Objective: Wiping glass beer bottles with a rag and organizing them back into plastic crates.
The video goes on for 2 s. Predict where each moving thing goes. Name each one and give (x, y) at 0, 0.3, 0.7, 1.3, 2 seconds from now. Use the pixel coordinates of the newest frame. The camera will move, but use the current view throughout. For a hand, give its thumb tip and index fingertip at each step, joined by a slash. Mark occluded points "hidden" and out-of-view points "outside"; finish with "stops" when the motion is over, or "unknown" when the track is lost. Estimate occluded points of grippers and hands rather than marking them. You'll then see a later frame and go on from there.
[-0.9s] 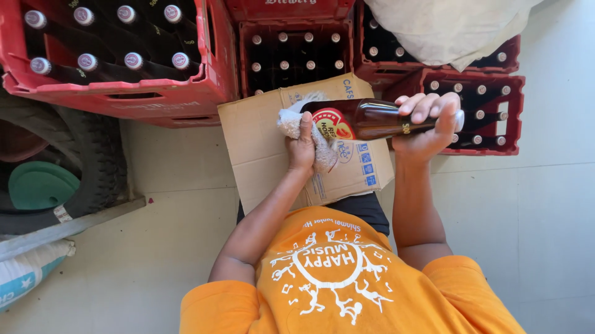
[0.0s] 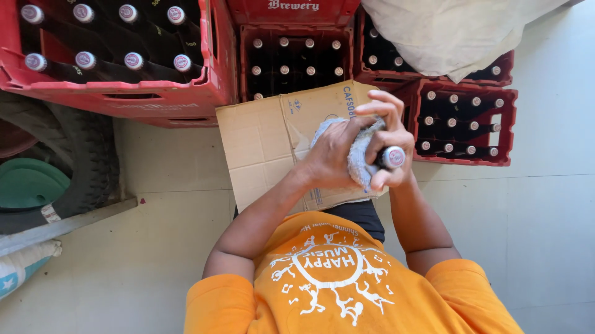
brown glass beer bottle: (377, 155) (374, 151) (351, 145) stops
light grey rag: (353, 150) (345, 153) (326, 143) (314, 140) (336, 108)
left hand: (377, 179)/(374, 122) (369, 171)/(362, 130) (346, 162)/(333, 127) (330, 151)/(320, 127) (346, 131)/(342, 126)
right hand: (371, 194)/(363, 159) (372, 180)/(376, 153) (347, 139)/(364, 137) (384, 183)/(350, 132) (352, 160)/(342, 136)

